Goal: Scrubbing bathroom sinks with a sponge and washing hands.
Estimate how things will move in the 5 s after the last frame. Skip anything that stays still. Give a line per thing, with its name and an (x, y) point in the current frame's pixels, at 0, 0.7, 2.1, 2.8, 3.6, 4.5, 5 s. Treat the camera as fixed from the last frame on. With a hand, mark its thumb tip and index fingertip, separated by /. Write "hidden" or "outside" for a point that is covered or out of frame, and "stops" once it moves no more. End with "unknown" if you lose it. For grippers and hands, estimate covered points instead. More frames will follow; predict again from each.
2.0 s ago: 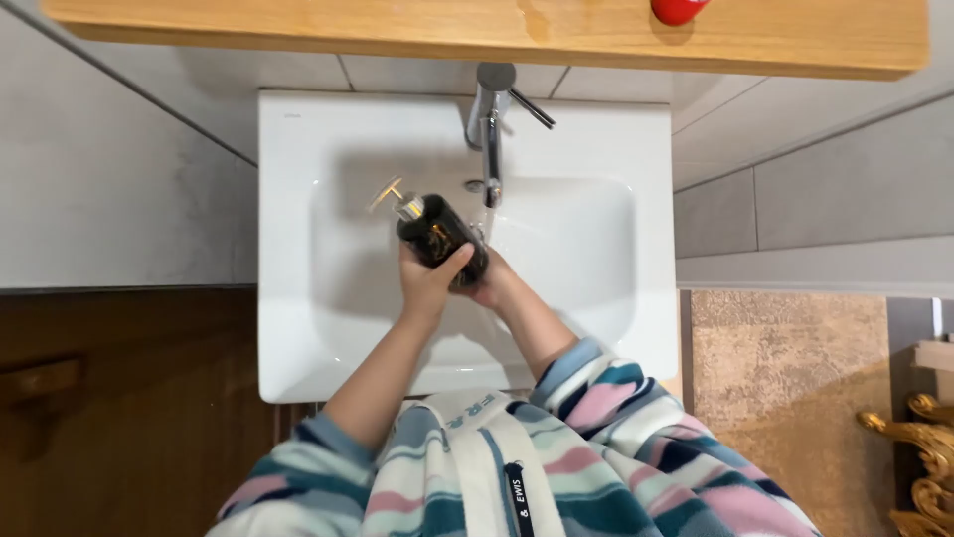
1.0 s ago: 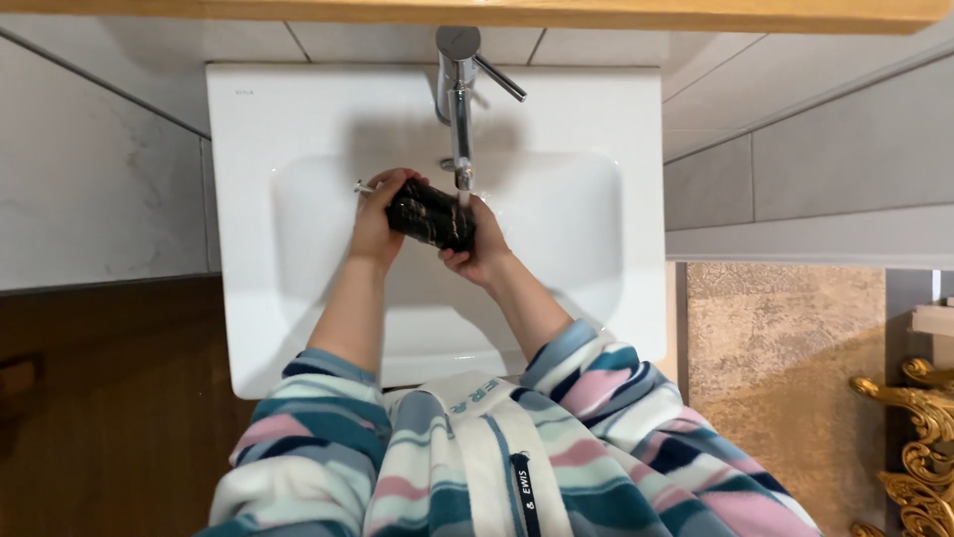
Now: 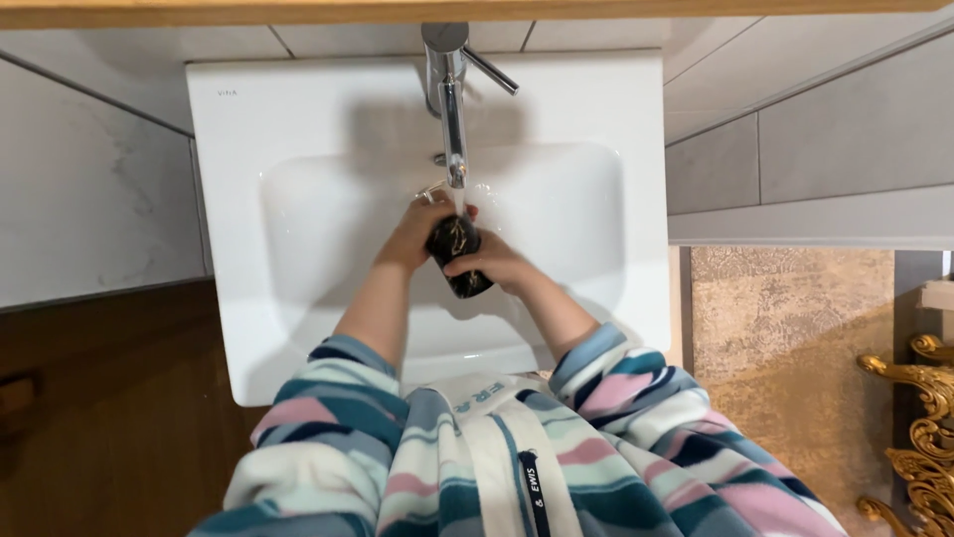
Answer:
black marbled soap dispenser: (458, 254) (476, 248) (466, 241) (449, 244) (437, 237) (455, 226) (456, 235)
left hand: (457, 203)/(456, 203) (476, 199)/(474, 201) (453, 186)/(463, 193) (422, 199)/(444, 198) (421, 193)/(443, 195) (450, 198)/(440, 188) (465, 205)/(462, 195)
right hand: (448, 271)/(450, 245) (457, 268)/(468, 238) (457, 235)/(452, 231) (432, 183)/(422, 168) (434, 203)/(441, 180) (453, 239)/(467, 220) (443, 242)/(447, 223)

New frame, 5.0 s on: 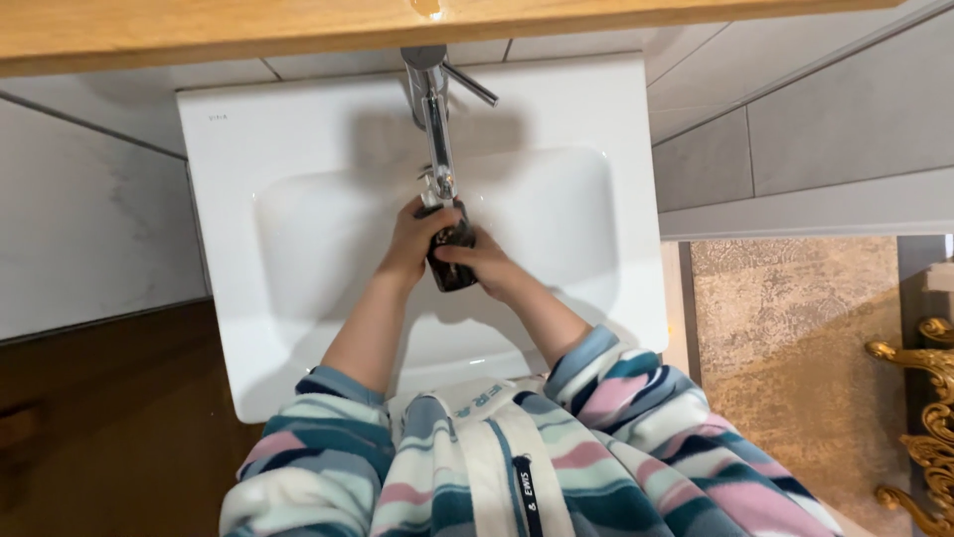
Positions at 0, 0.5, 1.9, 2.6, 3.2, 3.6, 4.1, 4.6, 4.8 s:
black marbled soap dispenser: (449, 245) (461, 257) (465, 246) (466, 248) (460, 256) (457, 256) (476, 244) (465, 253) (473, 251)
left hand: (456, 214)/(453, 205) (447, 207)/(453, 200) (444, 206)/(457, 209) (451, 226)/(423, 192) (447, 231)/(409, 168) (445, 214)/(427, 177) (452, 231)/(424, 175) (442, 198)/(445, 190) (435, 193)/(462, 206)
right hand: (436, 252)/(440, 233) (458, 271)/(456, 240) (453, 279)/(481, 235) (456, 279)/(480, 236) (450, 287)/(472, 245) (449, 289)/(473, 248) (463, 275)/(492, 241) (464, 279)/(486, 234) (469, 279)/(495, 232)

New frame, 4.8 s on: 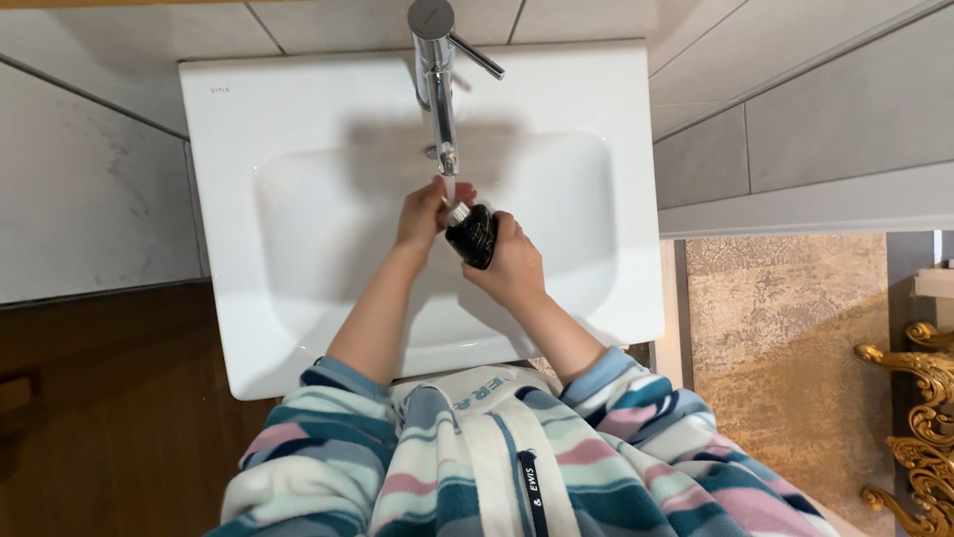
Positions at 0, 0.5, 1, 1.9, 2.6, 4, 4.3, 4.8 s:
black marbled soap dispenser: (473, 237) (475, 248) (471, 246) (480, 244) (486, 251) (471, 259) (459, 250) (409, 208)
left hand: (436, 177)/(463, 191) (453, 183)/(458, 208) (451, 185)/(458, 184) (465, 187)/(456, 196) (458, 210)/(466, 215) (463, 176)/(471, 205) (436, 186)/(453, 194) (387, 176)/(396, 184)
right hand: (468, 265)/(495, 218) (467, 275)/(496, 229) (468, 274)/(492, 226) (471, 272)/(499, 226) (477, 283)/(502, 227) (459, 278)/(477, 237) (461, 223)/(460, 221) (411, 225)/(427, 192)

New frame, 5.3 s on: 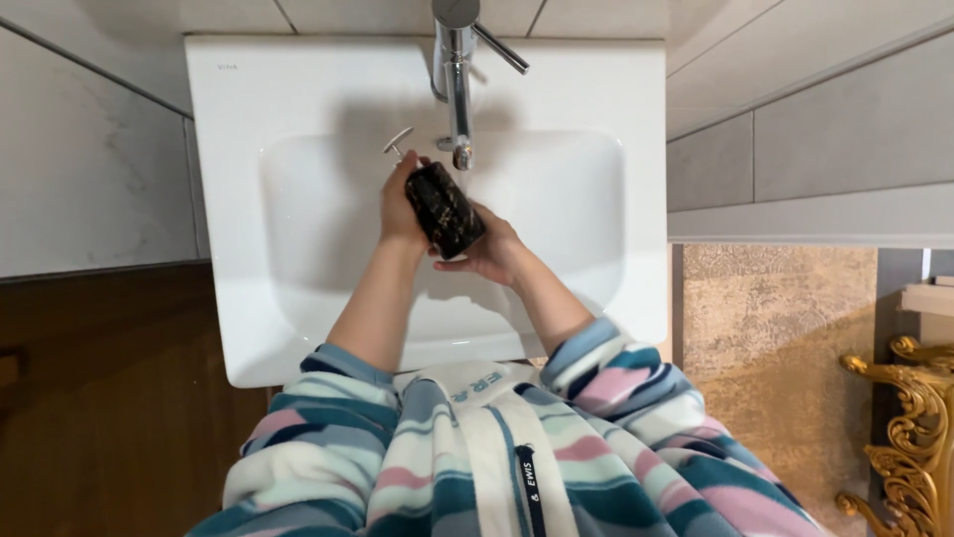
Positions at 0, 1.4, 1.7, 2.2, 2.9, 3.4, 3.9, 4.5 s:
black marbled soap dispenser: (443, 207) (460, 214) (478, 233) (464, 216) (487, 229) (473, 232) (436, 212) (373, 207)
left hand: (412, 153)/(424, 163) (454, 174)/(459, 177) (478, 174)/(477, 181) (447, 174)/(445, 176) (480, 189)/(468, 203) (475, 236)/(460, 191) (458, 215)/(410, 187) (400, 222)/(352, 182)
right hand: (471, 200)/(438, 209) (446, 253)/(473, 208) (471, 253)/(465, 226) (450, 250)/(476, 204) (512, 211)/(494, 207) (503, 224)/(478, 230) (479, 208)/(457, 201) (465, 207)/(457, 211)

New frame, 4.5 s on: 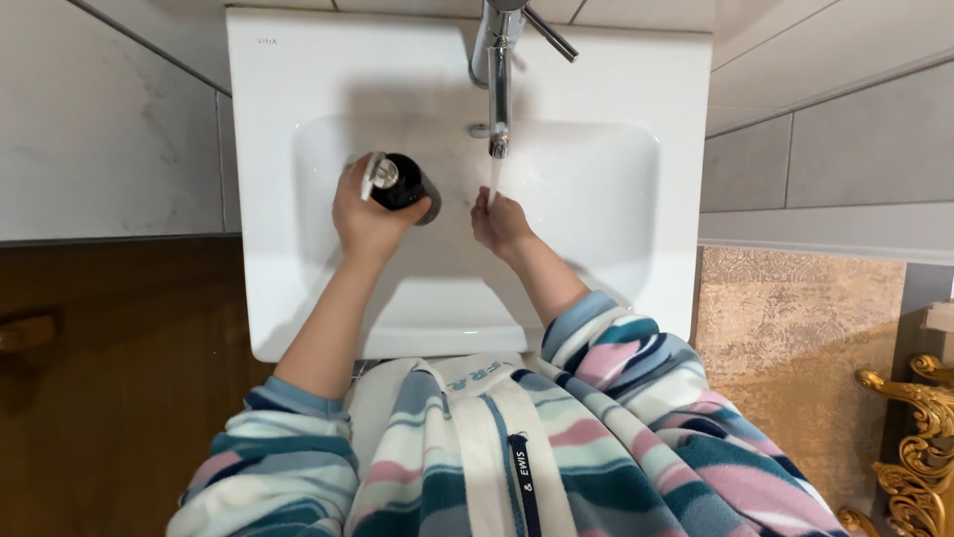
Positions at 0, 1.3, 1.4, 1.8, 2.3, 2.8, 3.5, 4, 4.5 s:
black marbled soap dispenser: (402, 185) (268, 23) stops
left hand: (427, 202)/(382, 159) (407, 160)/(368, 127) (468, 165)/(482, 168) (498, 157)/(501, 176) (477, 173)/(493, 179) (494, 132)/(515, 135) (384, 80)/(348, 24) (453, 83)/(460, 70) (499, 184)/(496, 159)
right hand: (490, 193)/(482, 197) (517, 161)/(510, 159) (528, 129)/(514, 124) (483, 43)/(486, 76) (508, 173)/(488, 179) (551, 41)/(533, 14) (674, 69)/(682, 42) (510, 70)/(506, 63) (530, 144)/(510, 167)

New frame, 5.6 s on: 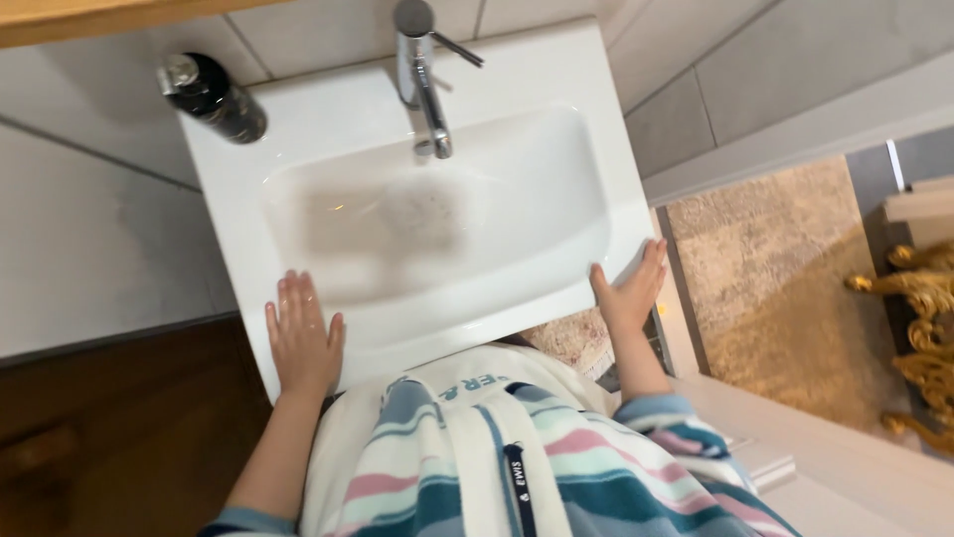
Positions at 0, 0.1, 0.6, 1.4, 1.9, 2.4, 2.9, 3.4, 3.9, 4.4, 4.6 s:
left hand: (340, 318)/(309, 277) (338, 313)/(302, 274) (387, 287)/(352, 248) (415, 291)/(398, 263) (373, 334)/(356, 301) (268, 329)/(277, 298) (260, 311)/(267, 279) (287, 255)/(240, 220) (407, 229)/(387, 224) (429, 297)/(415, 259) (417, 300)/(392, 268)
right hand: (595, 267)/(655, 241) (601, 253)/(657, 224) (588, 98)/(609, 69) (504, 149)/(478, 166) (582, 309)/(569, 262) (434, 360)/(422, 313) (308, 308)/(335, 253) (450, 260)/(446, 261) (535, 200)/(519, 213) (483, 207)/(470, 206) (507, 66)/(501, 69)

